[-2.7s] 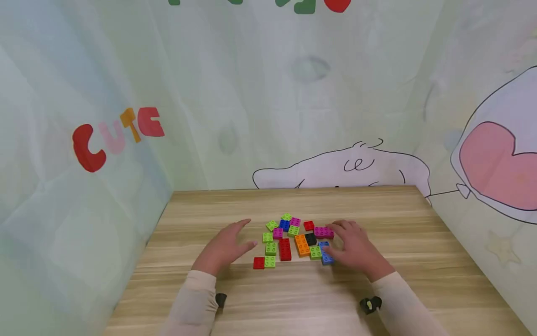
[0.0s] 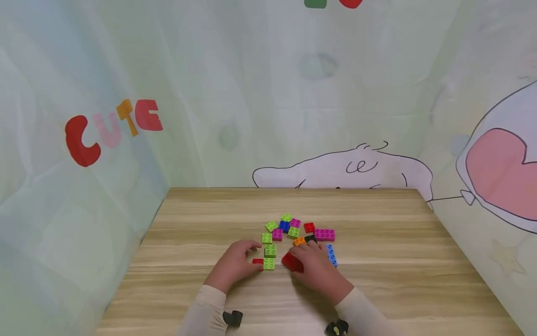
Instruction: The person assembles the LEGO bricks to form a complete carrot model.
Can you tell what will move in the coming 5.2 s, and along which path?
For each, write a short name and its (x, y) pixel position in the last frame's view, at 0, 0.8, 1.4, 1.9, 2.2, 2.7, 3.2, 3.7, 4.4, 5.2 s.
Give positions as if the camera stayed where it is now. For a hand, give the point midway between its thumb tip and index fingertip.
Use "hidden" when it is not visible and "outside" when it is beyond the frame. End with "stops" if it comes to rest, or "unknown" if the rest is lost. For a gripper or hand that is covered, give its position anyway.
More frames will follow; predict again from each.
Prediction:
long red brick: (292, 262) (297, 271) (279, 275) (287, 278) (287, 280) (285, 279) (285, 279) (288, 280) (289, 276) (290, 275)
small red brick: (258, 262) (286, 284) (285, 287) hidden hidden hidden hidden hidden hidden hidden
long light blue brick: (332, 256) (332, 256) (332, 256) (332, 256) (332, 256) (332, 256) (332, 256) (332, 256) (331, 255) (317, 265)
left hand: (253, 255) (277, 278) (268, 276) (278, 280) (276, 281) (276, 281) (276, 281) (276, 282) (278, 279) (280, 276)
right hand: (279, 262) (286, 271) (273, 276) (273, 274) (273, 275) (274, 275) (274, 275) (273, 276) (307, 250) (299, 260)

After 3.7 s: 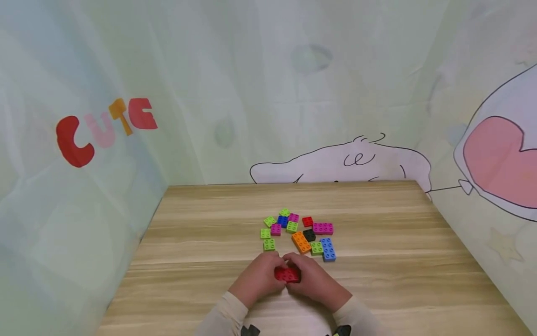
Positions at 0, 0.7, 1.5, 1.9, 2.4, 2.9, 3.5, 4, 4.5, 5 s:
long light blue brick: (328, 249) (328, 249) (314, 259) (304, 267) (301, 269) (303, 269) (309, 270) stops
long orange brick: (301, 242) (301, 242) (301, 242) (301, 242) (301, 242) (301, 242) (301, 243) (299, 248) (279, 256) (284, 267)
left hand: (275, 277) (277, 274) (279, 271) (280, 271) (281, 271) (281, 271) (289, 243) (287, 247) (270, 257) (275, 267)
right hand: (272, 271) (305, 244) (298, 255) (287, 266) (285, 269) (286, 268) (292, 269) stops

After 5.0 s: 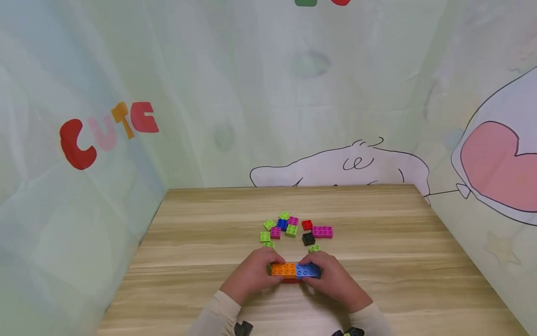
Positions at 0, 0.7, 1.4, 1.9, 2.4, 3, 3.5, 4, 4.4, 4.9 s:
small magenta brick: (328, 231) (328, 231) (328, 231) (328, 231) (328, 231) (331, 234) (317, 266) (315, 268) (316, 268) (316, 264)
right hand: (290, 271) (290, 271) (291, 271) (295, 259) (320, 227) (317, 235) (303, 264) (302, 259) (301, 262) (299, 263)

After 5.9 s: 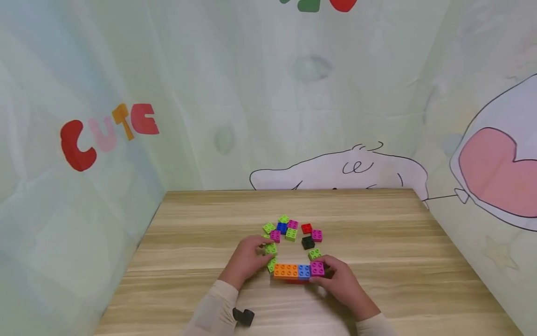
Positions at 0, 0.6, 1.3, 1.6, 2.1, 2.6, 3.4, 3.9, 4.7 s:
small magenta brick: (275, 236) (275, 236) (275, 236) (275, 236) (275, 236) (275, 236) (276, 236) (279, 240) (292, 269)
small lime green brick: (270, 249) (303, 270) stops
left hand: (266, 248) (297, 269) (296, 268) (283, 251) (262, 261) (264, 259) (266, 238) (271, 241) (282, 269)

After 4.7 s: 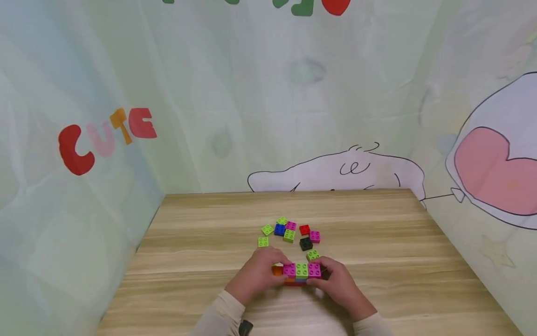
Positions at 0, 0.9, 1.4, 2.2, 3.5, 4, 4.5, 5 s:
long orange brick: (278, 272) (278, 274) (279, 274) (280, 278) (285, 281) stops
small dark blue brick: (279, 230) (279, 230) (280, 231) (277, 261) (280, 270) stops
left hand: (280, 270) (273, 238) (271, 230) (268, 260) (271, 261) (271, 265) (273, 265) (275, 271)
right hand: (296, 271) (296, 271) (298, 271) (297, 272) (298, 272) (297, 273) (299, 267) (313, 235)

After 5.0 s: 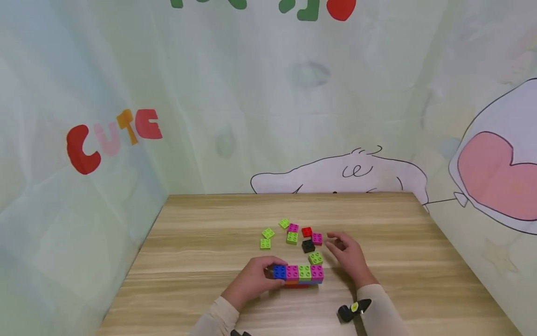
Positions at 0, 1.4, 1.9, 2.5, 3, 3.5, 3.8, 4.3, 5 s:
small magenta brick: (317, 239) (312, 267) (311, 267) (311, 268) (311, 268) (312, 269) (318, 269) stops
left hand: (277, 272) (276, 272) (276, 272) (276, 272) (276, 273) (274, 263) (269, 243) (286, 241) (285, 244)
right hand: (315, 237) (297, 267) (297, 267) (297, 267) (296, 268) (297, 268) stops

